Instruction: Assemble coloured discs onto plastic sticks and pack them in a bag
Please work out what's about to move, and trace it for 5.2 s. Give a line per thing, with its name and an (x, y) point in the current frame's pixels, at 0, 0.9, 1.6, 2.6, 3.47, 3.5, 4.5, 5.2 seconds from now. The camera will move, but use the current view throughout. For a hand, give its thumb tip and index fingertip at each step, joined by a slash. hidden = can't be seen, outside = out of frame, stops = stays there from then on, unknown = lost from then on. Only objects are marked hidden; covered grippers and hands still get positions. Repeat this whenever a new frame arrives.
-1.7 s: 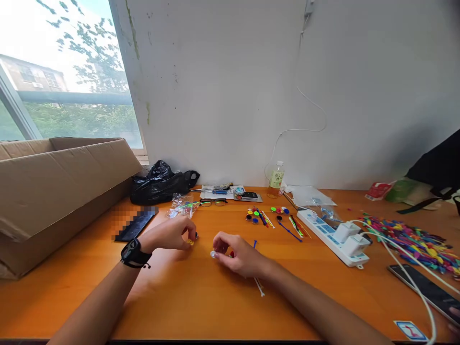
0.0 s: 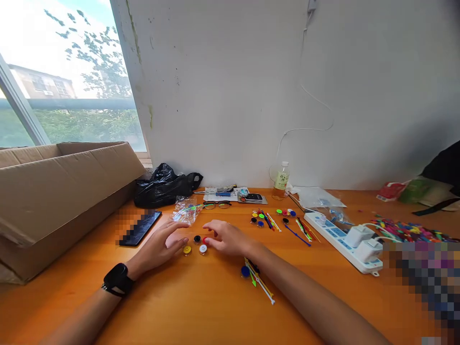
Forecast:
blue disc: (245, 271) (189, 261) hidden (187, 259) (193, 257) (192, 256) (212, 253) (234, 257)
green plastic stick: (252, 275) (252, 275) (245, 264) (232, 253) (230, 248) (230, 248) (229, 247) hidden
blue plastic stick: hidden (257, 258) hidden hidden (235, 236) stops
black plastic stick: (254, 267) (254, 267) hidden (237, 238) (229, 236) stops
left hand: (186, 237)/(189, 227) (190, 264)/(197, 262) (206, 256)/(214, 246) (193, 249)/(198, 240) (199, 262)/(196, 258) (199, 262)/(196, 258) (217, 258)/(215, 258) (237, 264)/(235, 262)
right hand: (206, 240)/(203, 233) (256, 246)/(251, 244) (245, 292)/(236, 256) (244, 244)/(238, 238) (239, 263)/(235, 265) (239, 265)/(235, 269) (242, 259)/(237, 255) (243, 236)/(240, 238)

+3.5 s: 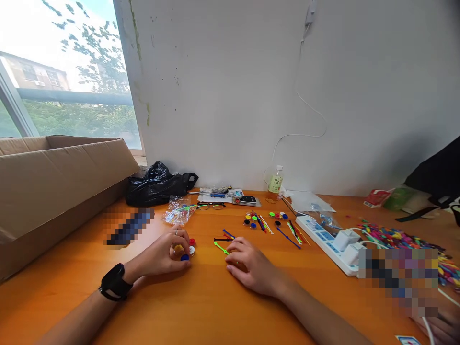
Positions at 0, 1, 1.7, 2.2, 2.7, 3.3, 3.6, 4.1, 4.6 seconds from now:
blue disc: (185, 257) (204, 254) (227, 258) (225, 259) (226, 261) (225, 261) (226, 260) (230, 265) (230, 265)
white plastic stick: hidden hidden hidden hidden (255, 238) (252, 242) (247, 236) (235, 237) (231, 237)
left hand: (191, 263)/(188, 259) (209, 259)/(207, 259) (229, 266)/(228, 264) (228, 272)/(230, 262) (226, 266)/(228, 265) (226, 267)/(228, 265) (228, 267)/(228, 265) (228, 270)/(229, 264) (229, 270)/(232, 269)
right hand: (231, 267)/(227, 270) (234, 261)/(230, 257) (237, 238)/(234, 239) (239, 237)/(238, 238) (253, 223)/(249, 224) (257, 239)/(257, 241) (251, 238)/(254, 240) (240, 242)/(241, 243) (238, 240)/(236, 242)

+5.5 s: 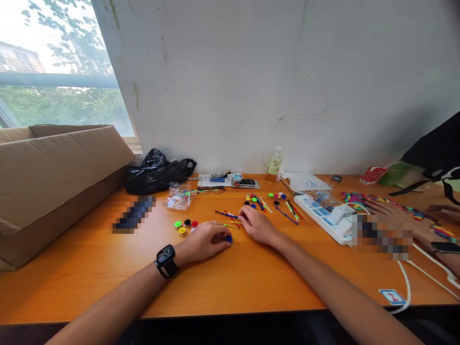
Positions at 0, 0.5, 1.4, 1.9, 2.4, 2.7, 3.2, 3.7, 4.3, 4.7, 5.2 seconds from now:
blue plastic stick: (230, 215) (231, 213) (230, 227) (230, 223) (230, 215) (232, 210) (234, 212) (234, 216) (236, 219) hidden hidden
left hand: (230, 243)/(230, 242) (231, 233)/(228, 225) (228, 231)/(229, 231) (225, 223)/(225, 227) (221, 217)/(218, 223) (220, 216)/(214, 223) (224, 217)/(225, 225) (230, 227)/(229, 232) (233, 232)/(234, 232) (224, 224)/(219, 231) (216, 222)/(218, 230)
right hand: (241, 217)/(241, 219) (237, 212)/(239, 216) (229, 230)/(232, 233) (233, 222)/(234, 230) (237, 212)/(241, 221) (246, 200)/(243, 214) (242, 205)/(244, 215) (242, 205)/(243, 214) (242, 207)/(245, 218) (244, 204)/(243, 214) (228, 244)/(229, 236)

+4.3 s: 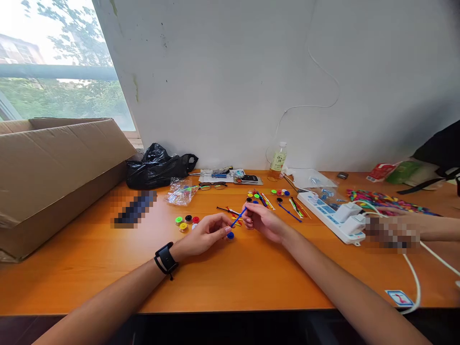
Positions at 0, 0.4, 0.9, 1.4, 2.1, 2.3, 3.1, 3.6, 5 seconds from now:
blue disc: (230, 235) (230, 235) (227, 235) (232, 232) (234, 232) (234, 230) (233, 223) (230, 231) (230, 230)
green plastic stick: (233, 222) (233, 222) (233, 222) (233, 222) (233, 222) (233, 222) (223, 220) (220, 208) (209, 212)
left hand: (235, 229)/(235, 230) (225, 221)/(221, 228) (218, 218)/(220, 226) (215, 215)/(204, 222) (214, 224)/(215, 231) (213, 224)/(215, 230) (214, 219)/(220, 222) (204, 210)/(209, 211) (180, 215)/(179, 215)
right hand: (244, 204)/(247, 215) (246, 201)/(246, 211) (230, 241)/(230, 233) (233, 240)/(232, 234) (234, 238)/(232, 232) (234, 238)/(232, 232) (232, 228)/(230, 222) (231, 232)/(230, 223) (232, 234)/(231, 227)

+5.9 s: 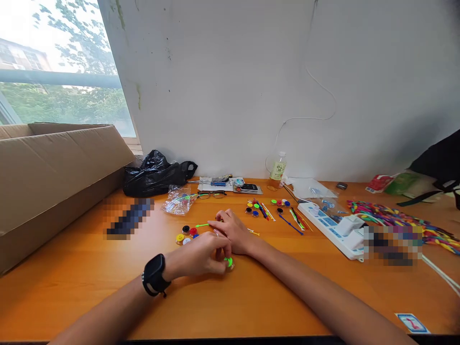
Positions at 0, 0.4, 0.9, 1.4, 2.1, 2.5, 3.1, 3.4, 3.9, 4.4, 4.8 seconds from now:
green disc: (229, 262) (237, 257) stops
green plastic stick: (204, 225) (204, 225) (213, 223) (211, 223) (226, 232) (229, 229) (231, 229) (231, 230) (231, 225) stops
left hand: (224, 264)/(225, 263) (232, 249)/(230, 256) (210, 229)/(209, 239) (204, 223)/(210, 224) (224, 233)/(227, 234) (222, 228)/(223, 232) (225, 229)/(220, 237) (225, 231)/(221, 238) (222, 228)/(221, 232) (220, 224)/(215, 236) (219, 225)/(215, 236)
right hand: (213, 231)/(210, 228) (232, 235)/(226, 232) (228, 259)/(238, 254) (231, 250)/(241, 251) (233, 230)/(235, 235) (233, 229)/(237, 228) (238, 228)/(238, 234) (238, 231)/(240, 236) (241, 225)/(237, 225) (242, 223)/(241, 228) (243, 219)/(245, 231)

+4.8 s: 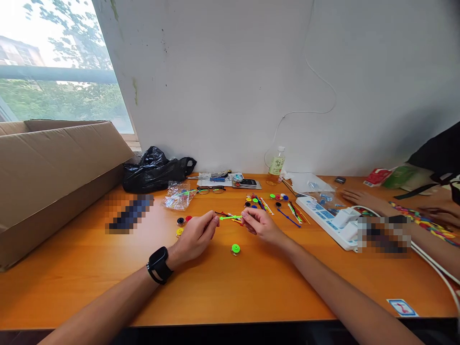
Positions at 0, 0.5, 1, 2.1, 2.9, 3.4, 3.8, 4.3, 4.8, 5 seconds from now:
green disc: (236, 248) (236, 248) (236, 248) (235, 248) (238, 250) (237, 252) (238, 251) (236, 249) (232, 239) (219, 217)
green plastic stick: (230, 218) (230, 220) (231, 229) (233, 246) hidden hidden hidden hidden (231, 237) (218, 217)
left hand: (219, 219)/(215, 230) (221, 221)/(219, 230) (225, 224)/(223, 232) (229, 244)/(220, 254) (236, 255)/(231, 265) (236, 257)/(230, 265) (235, 254)/(233, 263) (233, 250)/(231, 253) (227, 238)/(225, 242) (213, 219)/(213, 223)
right hand: (242, 213)/(244, 224) (242, 217)/(244, 227) (239, 232)/(242, 234) (237, 247)/(242, 247) (238, 247)/(243, 247) (237, 249)/(243, 248) (237, 249)/(242, 247) (236, 250)/(237, 246) (230, 245)/(230, 236) (234, 225)/(234, 218)

